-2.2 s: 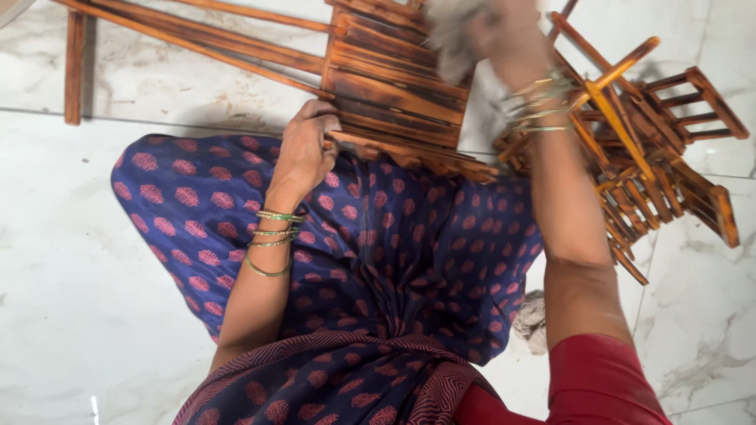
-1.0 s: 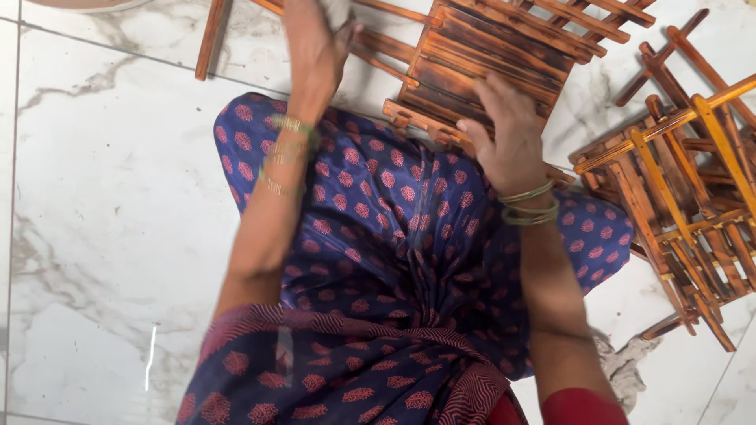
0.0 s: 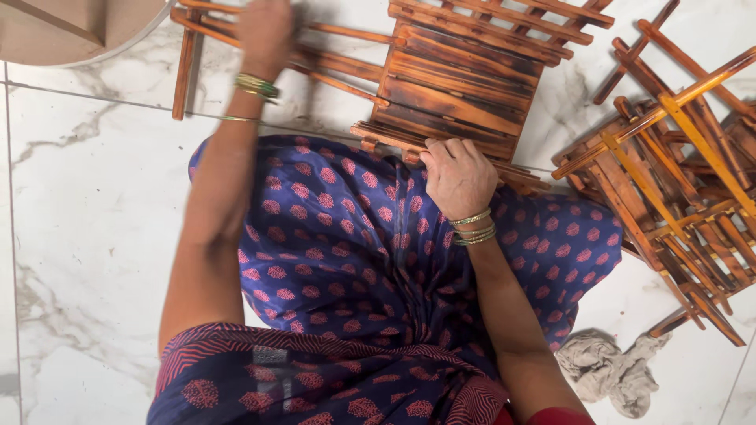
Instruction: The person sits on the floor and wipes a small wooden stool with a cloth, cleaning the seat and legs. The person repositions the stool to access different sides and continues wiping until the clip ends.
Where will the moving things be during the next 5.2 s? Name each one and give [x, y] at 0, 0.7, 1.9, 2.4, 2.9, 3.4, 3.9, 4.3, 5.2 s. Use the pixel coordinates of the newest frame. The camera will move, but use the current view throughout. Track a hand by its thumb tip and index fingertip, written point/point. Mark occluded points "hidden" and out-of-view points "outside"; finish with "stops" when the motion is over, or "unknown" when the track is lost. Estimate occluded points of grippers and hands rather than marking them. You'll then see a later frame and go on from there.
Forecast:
slatted wooden cart-shaped stool with long poles: [439, 80] [436, 84] [439, 83] [455, 92] [438, 65] stops
grey wiping cloth: [295, 24] [230, 25] [391, 32] [400, 58] [398, 47] [438, 96] [415, 112] [405, 86] [459, 42]
left hand: [287, 27]/[289, 20] [214, 6]/[212, 15] [364, 39]/[367, 32] [375, 69]/[369, 71] [373, 44]/[390, 26] [380, 69]/[379, 80] [387, 63]/[393, 67] [404, 87]/[406, 63] [427, 134]/[416, 96]
right hand: [422, 154]/[428, 143] [425, 156]/[432, 145] [423, 153]/[430, 146] [418, 154]/[428, 149] [445, 139]/[458, 104] [542, 75]/[521, 72] [437, 105]/[436, 83] [424, 87]/[452, 26] [463, 37]/outside

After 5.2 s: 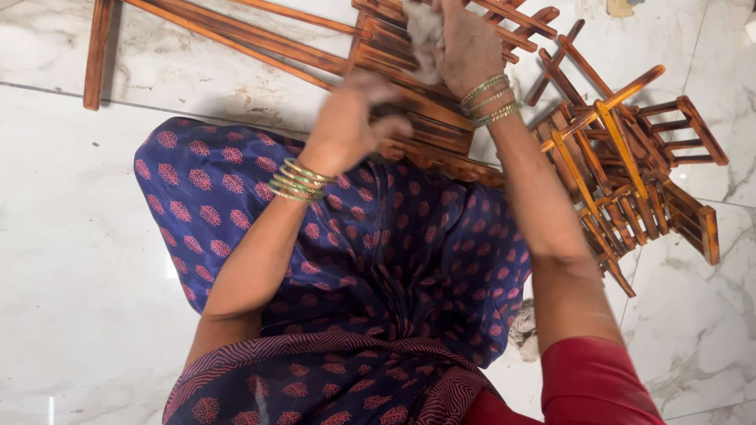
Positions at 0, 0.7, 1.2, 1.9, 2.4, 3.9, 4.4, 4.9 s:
slatted wooden cart-shaped stool with long poles: [402, 71] [399, 75] [395, 94] [399, 88] [399, 78] [396, 76] [405, 77] [423, 33]
grey wiping cloth: [425, 41] [480, 89] [399, 57] [367, 35] [472, 64] outside [482, 11] [611, 59]
left hand: [407, 130]/[396, 92] [415, 162]/[396, 156] [412, 162]/[393, 154] [410, 159]/[392, 150] [413, 155]/[394, 146] [411, 155]/[392, 148] [413, 154]/[391, 147] [443, 82]/[426, 71]
right hand: [428, 37]/[436, 1] [489, 103]/[486, 96] [421, 69]/[410, 45] [385, 21]/outside [495, 76]/[498, 68] outside [510, 16]/[509, 3] [604, 72]/[627, 56]

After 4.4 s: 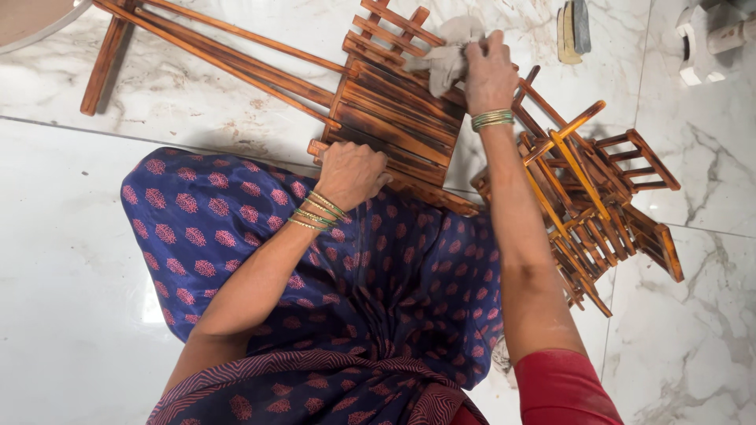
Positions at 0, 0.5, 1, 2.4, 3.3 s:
slatted wooden cart-shaped stool with long poles: [380, 112] [398, 76] [403, 71] [419, 55] [421, 49]
grey wiping cloth: [446, 57] [557, 95] [422, 112] [450, 112] [510, 103]
left hand: [389, 180]/[369, 174] [416, 117]/[400, 107] [380, 110]/[375, 90] [385, 79]/[387, 64] [385, 80]/[386, 64]
right hand: [471, 61]/[469, 50] [553, 106]/[570, 92] [413, 142]/[426, 127] [431, 103]/[446, 95] [505, 105]/[525, 98]

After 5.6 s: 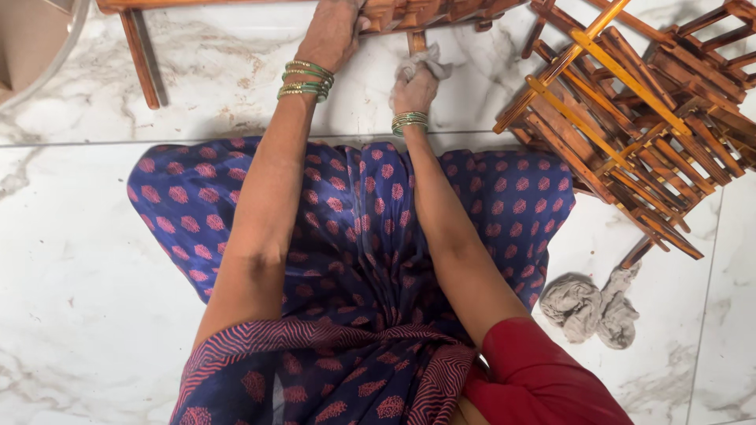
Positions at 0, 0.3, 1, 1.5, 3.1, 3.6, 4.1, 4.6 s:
slatted wooden cart-shaped stool with long poles: hidden [391, 12] outside outside outside [403, 3] outside [402, 7]
grey wiping cloth: [421, 68] [358, 82] [329, 26] [308, 62] [191, 72] [234, 57] [276, 43] [317, 29]
right hand: [398, 53]/[410, 44] [344, 83]/[350, 69] outside [420, 19]/[424, 16] [432, 31]/[436, 29] [436, 28]/[441, 32] [431, 31]/[436, 33] [429, 31]/[433, 30]

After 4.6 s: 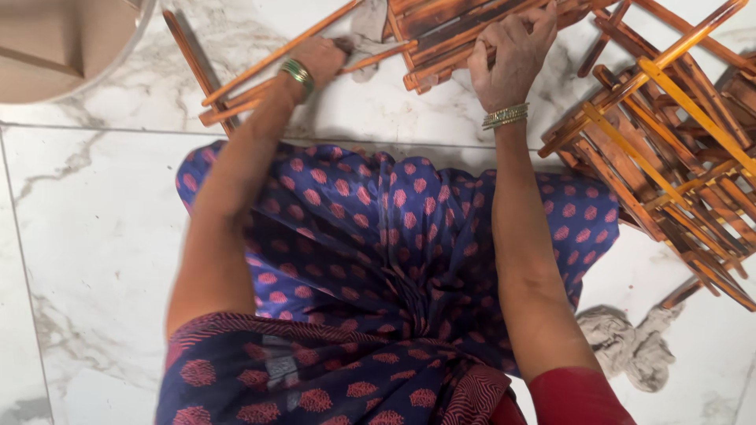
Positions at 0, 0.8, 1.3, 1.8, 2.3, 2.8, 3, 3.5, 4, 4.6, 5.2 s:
slatted wooden cart-shaped stool with long poles: [455, 18] [451, 23] [449, 12] [445, 13] [445, 7] [452, 27] [452, 27] [452, 27] [452, 27] [444, 9] [419, 58]
grey wiping cloth: [366, 33] [211, 122] [217, 92] [198, 111] [180, 129] [358, 110] [421, 141] [452, 180] [420, 207] [530, 36] [378, 30]
left hand: [339, 58]/[335, 61] [223, 164]/[218, 162] [206, 88]/[226, 94] [243, 165]/[250, 167] [193, 127]/[182, 119] [304, 104]/[335, 93] [370, 130]/[410, 122] [395, 175]/[395, 149] [410, 175]/[414, 169] [404, 89]/[405, 64] [381, 121]/[378, 100]
right hand: [480, 44]/[485, 43] [481, 46]/[486, 46] [483, 26]/[488, 37] [481, 37]/[485, 42] [460, 54]/[468, 61] [461, 102]/[477, 65] [460, 158]/[463, 107] [494, 173]/[473, 145] [414, 203]/[415, 169] [530, 35]/[531, 33] [386, 35]/[378, 19]

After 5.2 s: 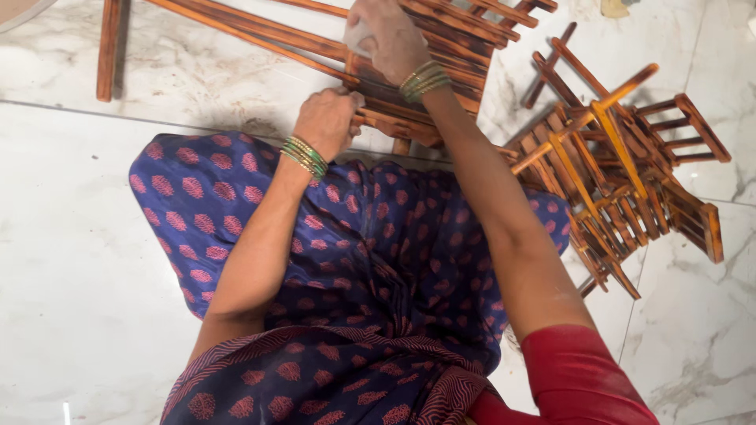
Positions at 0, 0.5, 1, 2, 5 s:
grey wiping cloth: [360, 39] [471, 72] [435, 43] [476, 115] hidden
left hand: [356, 128]/[356, 107] [357, 126]/[356, 115] [355, 129]/[356, 118] [364, 136]/[353, 97] [349, 49]/[305, 49]
right hand: [368, 45]/[362, 28] [471, 61]/[466, 59] [446, 48]/[442, 39] [477, 110]/[462, 100] [685, 53]/[721, 27]

